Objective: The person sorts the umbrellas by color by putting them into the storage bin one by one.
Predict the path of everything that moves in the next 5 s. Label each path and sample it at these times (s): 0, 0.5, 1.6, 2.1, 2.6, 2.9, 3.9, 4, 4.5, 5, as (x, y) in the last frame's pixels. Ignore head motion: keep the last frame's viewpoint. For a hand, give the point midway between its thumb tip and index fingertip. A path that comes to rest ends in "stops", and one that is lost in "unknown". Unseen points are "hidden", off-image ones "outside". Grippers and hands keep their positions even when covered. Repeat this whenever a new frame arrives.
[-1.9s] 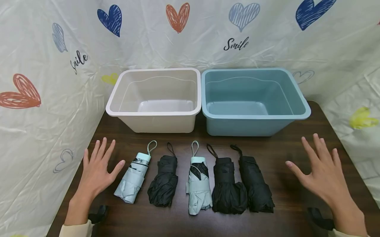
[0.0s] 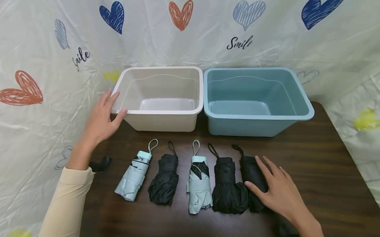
black folded umbrella: (254, 181) (254, 181) (254, 181) (259, 183) (271, 175) (276, 166) (285, 128) (286, 123) (281, 99) (276, 91)
left hand: (127, 101) (130, 92) (128, 93) stops
right hand: (256, 170) (260, 174) (259, 174) (267, 171) (275, 161) (279, 153) (291, 120) (291, 115) (287, 90) (278, 85)

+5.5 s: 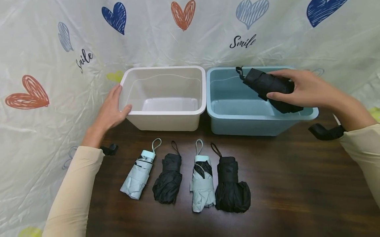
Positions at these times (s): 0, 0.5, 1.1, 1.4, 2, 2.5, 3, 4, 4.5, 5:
black folded umbrella: (273, 89) (266, 92) (261, 102) (246, 111) stops
right hand: (275, 84) (269, 91) (266, 91) (267, 87) (269, 103) (264, 126) (245, 155) (233, 172) (231, 175) (230, 175)

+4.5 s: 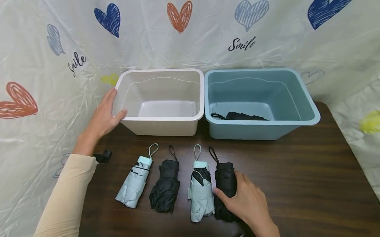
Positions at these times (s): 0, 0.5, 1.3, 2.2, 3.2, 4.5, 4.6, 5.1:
black folded umbrella: (226, 190) (225, 190) (226, 192) (230, 187) (238, 177) (257, 149) (259, 148) (266, 130)
right hand: (230, 182) (230, 181) (230, 183) (236, 179) (241, 168) (261, 141) (262, 140) (272, 123)

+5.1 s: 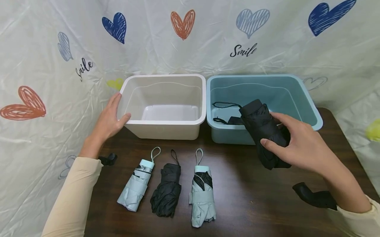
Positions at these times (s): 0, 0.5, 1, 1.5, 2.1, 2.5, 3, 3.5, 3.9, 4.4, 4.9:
black folded umbrella: (266, 134) (276, 108) (270, 91) (260, 92) (257, 92) (255, 96) (241, 112) stops
right hand: (272, 127) (281, 101) (274, 83) (263, 87) (261, 88) (260, 87) (270, 78) (266, 90) (257, 105) (248, 122) (245, 136)

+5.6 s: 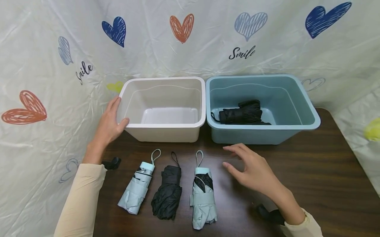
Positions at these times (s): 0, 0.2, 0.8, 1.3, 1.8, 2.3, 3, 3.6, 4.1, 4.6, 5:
light blue and black folded umbrella: (204, 198) (204, 198) (204, 198) (204, 198) (202, 196) (201, 197) (204, 198) (219, 190) (225, 186) (230, 177) (232, 163)
right hand: (229, 158) (224, 163) (213, 178) (210, 181) (207, 182) (206, 185) (208, 187) (223, 177) (229, 172) (233, 163) (236, 150)

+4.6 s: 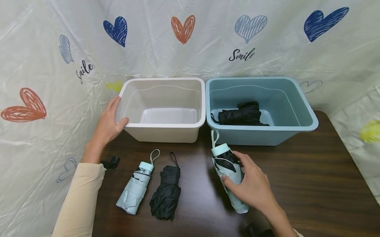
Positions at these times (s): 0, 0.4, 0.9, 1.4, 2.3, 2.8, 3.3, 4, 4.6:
light blue and black folded umbrella: (230, 177) (232, 162) (233, 151) (232, 132) (218, 104) (205, 95) (186, 93) (174, 93) (170, 109)
right hand: (232, 164) (236, 151) (236, 139) (236, 122) (219, 94) (205, 87) (187, 89) (175, 92) (180, 90)

